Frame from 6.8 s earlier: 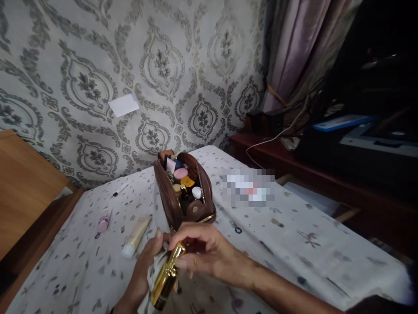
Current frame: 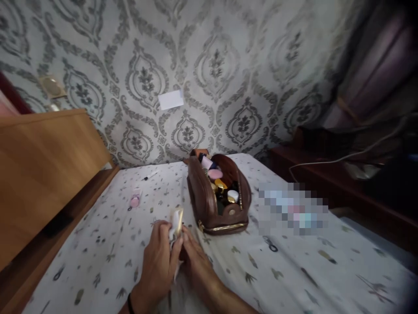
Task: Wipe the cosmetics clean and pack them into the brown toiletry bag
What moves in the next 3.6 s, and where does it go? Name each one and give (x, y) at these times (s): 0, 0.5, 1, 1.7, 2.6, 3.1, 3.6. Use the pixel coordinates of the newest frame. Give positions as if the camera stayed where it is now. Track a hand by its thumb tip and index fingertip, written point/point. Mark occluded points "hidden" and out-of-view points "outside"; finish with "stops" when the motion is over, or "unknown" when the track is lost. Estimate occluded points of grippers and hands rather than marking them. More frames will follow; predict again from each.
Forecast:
white wipe: (174, 237) (165, 228) (150, 227) (142, 233) (163, 228) hidden hidden
cream-colored tube: (178, 225) (171, 252) (165, 242) (158, 245) (180, 223) (178, 234) (229, 159)
left hand: (175, 238)/(174, 230) (167, 213)/(162, 224) (150, 209)/(163, 210) (142, 215)/(151, 215) (176, 256)/(175, 244) unknown
right hand: (184, 233)/(175, 224) (159, 261)/(160, 240) (171, 243)/(169, 243) (161, 269)/(164, 256) (176, 247)/(171, 230) (183, 265)/(179, 249) (229, 169)/(233, 158)

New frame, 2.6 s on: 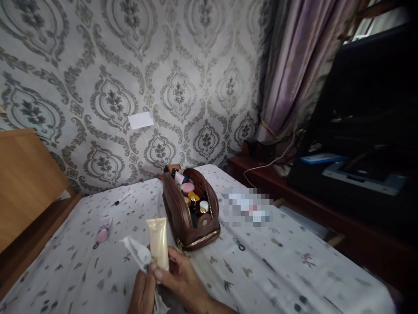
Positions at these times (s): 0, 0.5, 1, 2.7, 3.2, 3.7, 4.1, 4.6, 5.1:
white wipe: (140, 256) hidden hidden hidden hidden hidden (129, 253) (106, 203) (126, 217)
cream-colored tube: (159, 245) (156, 259) (198, 173) (196, 183) stops
right hand: (155, 274)/(149, 256) (164, 292)/(159, 276) (199, 182)/(201, 171) (177, 173)/(178, 168) (171, 176)/(171, 172) (171, 180)/(172, 176) (175, 178)/(169, 180) (141, 264)/(141, 267) (153, 253)/(150, 257)

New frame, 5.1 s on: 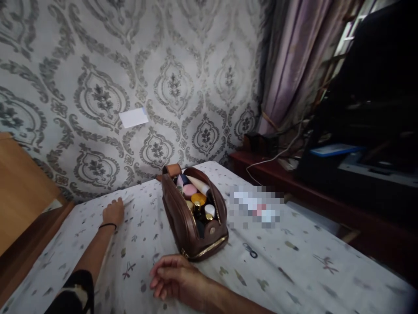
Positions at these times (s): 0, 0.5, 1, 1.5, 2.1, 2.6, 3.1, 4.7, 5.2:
white wipe: (122, 227) (154, 249) (165, 267) (154, 282) (127, 304) (134, 298) hidden outside (115, 303)
slim white tube with black cap: (126, 203) hidden hidden hidden (132, 310) outside (145, 313) (144, 295) (198, 188)
left hand: (123, 205)/(122, 202) (149, 262)/(149, 245) (157, 289)/(163, 265) (153, 277)/(146, 252) (117, 260)/(124, 269) (124, 262)/(127, 267) unknown
right hand: (155, 272)/(151, 275) (160, 268)/(144, 268) (157, 266)/(156, 270) outside outside/(141, 311) outside/(143, 310) (140, 310)/(145, 306) (148, 311)/(158, 306) (206, 194)/(201, 189)

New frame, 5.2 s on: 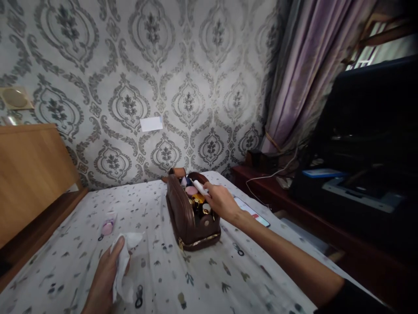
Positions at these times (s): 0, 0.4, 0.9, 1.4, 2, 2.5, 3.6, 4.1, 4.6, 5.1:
white wipe: (125, 263) (125, 262) (117, 234) (124, 222) (153, 259) (139, 243) (151, 254) (129, 248) (134, 250) (143, 275)
pink and white tube: (108, 225) (108, 225) (107, 226) (120, 220) (155, 241) (145, 270) (144, 251) (139, 268) (142, 256) (156, 239)
left hand: (128, 235)/(130, 244) (125, 234)/(126, 247) (120, 231)/(122, 230) (121, 229)/(123, 220) (152, 260)/(153, 235) (142, 231)/(134, 246) (149, 253)/(155, 239) (128, 238)/(129, 228) (129, 236)/(138, 240) (140, 244)/(144, 239)
right hand: (206, 193)/(203, 190) (192, 188)/(196, 191) (184, 210)/(180, 211) (150, 242)/(147, 241) (157, 236)/(146, 245) (142, 271)/(139, 271) (149, 271)/(142, 269) (142, 288)/(141, 271) (140, 271)/(142, 262) (147, 258)/(150, 242)

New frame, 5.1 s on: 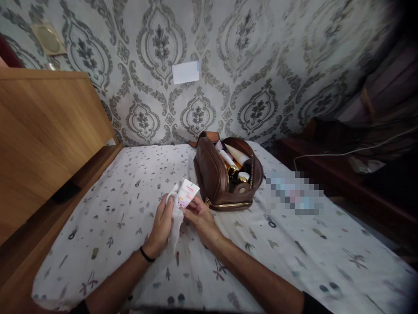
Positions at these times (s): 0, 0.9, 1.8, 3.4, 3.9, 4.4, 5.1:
white wipe: (175, 219) (165, 200) (188, 186) hidden hidden hidden hidden
pink and white tube: (186, 194) (187, 209) (253, 151) (225, 160) stops
left hand: (173, 196)/(175, 193) (165, 182)/(170, 188) (195, 174)/(189, 175) (146, 179)/(144, 177) (203, 125)/(204, 134) (213, 128)/(211, 129) (215, 133)/(212, 123)
right hand: (180, 208)/(182, 196) (192, 214)/(199, 225) (279, 138)/(277, 146) (245, 129)/(235, 139) (225, 130)/(222, 132) (222, 122)/(219, 123) (220, 124)/(217, 125)

